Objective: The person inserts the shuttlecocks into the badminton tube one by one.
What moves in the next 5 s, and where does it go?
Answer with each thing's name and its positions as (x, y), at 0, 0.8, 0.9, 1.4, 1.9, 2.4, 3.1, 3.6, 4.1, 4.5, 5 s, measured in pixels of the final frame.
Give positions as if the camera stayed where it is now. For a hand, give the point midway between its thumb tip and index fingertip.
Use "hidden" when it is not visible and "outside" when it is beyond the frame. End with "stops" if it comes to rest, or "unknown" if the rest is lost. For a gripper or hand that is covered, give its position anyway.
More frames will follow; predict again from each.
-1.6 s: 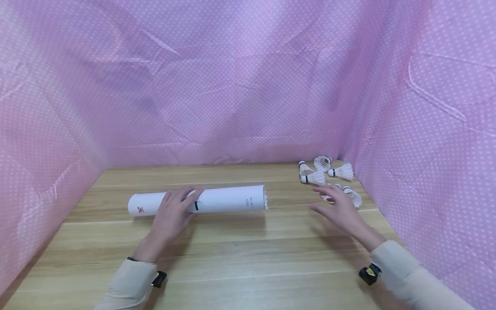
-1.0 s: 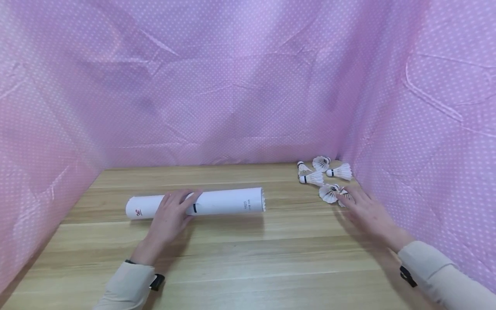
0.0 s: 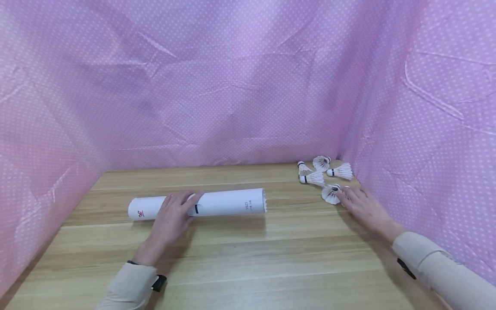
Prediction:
white feather shuttlecock: (346, 191) (350, 191) (351, 191) (360, 195) (361, 194) (361, 194) (364, 195) (340, 190) (299, 194) (277, 199) (272, 197)
right hand: (346, 201) (355, 201) (357, 200) (364, 198) (364, 198) (359, 194) (363, 194) (345, 189) (305, 193) (280, 199) (272, 194)

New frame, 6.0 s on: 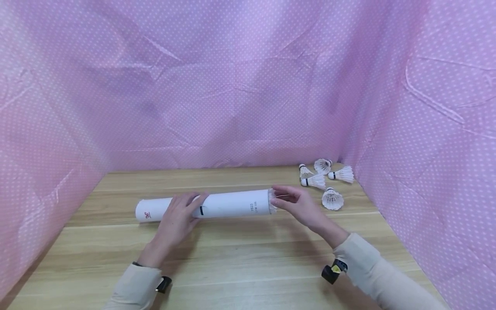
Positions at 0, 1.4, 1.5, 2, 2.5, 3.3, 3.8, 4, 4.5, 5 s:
right hand: (270, 196) (266, 196) (266, 197) (267, 198) (288, 203) (326, 204) (327, 205) (327, 204) (330, 203) (332, 198)

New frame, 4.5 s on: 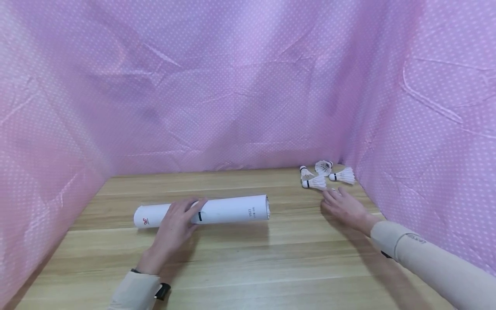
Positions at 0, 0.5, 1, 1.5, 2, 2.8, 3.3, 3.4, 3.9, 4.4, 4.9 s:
white feather shuttlecock: (330, 193) (327, 194) (330, 195) (328, 197) (310, 197) (286, 205) (277, 207) stops
right hand: (331, 204) (333, 199) (336, 199) (333, 202) (320, 201) (294, 205) (279, 206) (278, 206) (276, 205) (276, 208) (274, 209)

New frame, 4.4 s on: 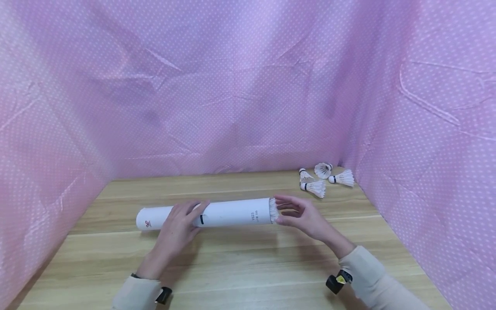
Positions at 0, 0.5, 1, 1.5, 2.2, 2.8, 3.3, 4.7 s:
right hand: (275, 210) (273, 212) (273, 211) (271, 210) (272, 213) (302, 198) (321, 189) (319, 188)

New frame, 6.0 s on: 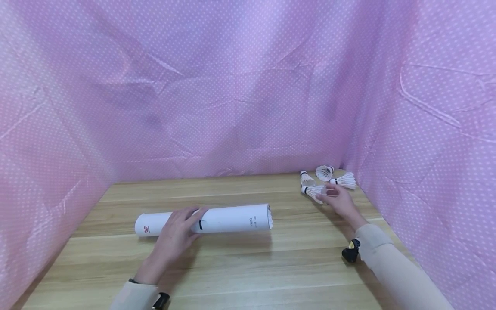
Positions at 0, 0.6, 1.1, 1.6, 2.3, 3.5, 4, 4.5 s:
white feather shuttlecock: (314, 193) (306, 196) (298, 203) (290, 210) (277, 212) (275, 215) stops
right hand: (322, 191) (316, 196) (310, 201) (302, 208) (280, 211) (275, 216) stops

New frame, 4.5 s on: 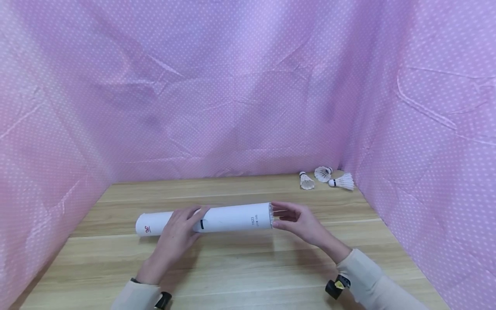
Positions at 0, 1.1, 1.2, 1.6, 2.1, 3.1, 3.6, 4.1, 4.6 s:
right hand: (271, 216) (268, 216) (268, 215) (268, 216) (268, 215) (278, 208) (300, 191) (308, 181) (304, 180)

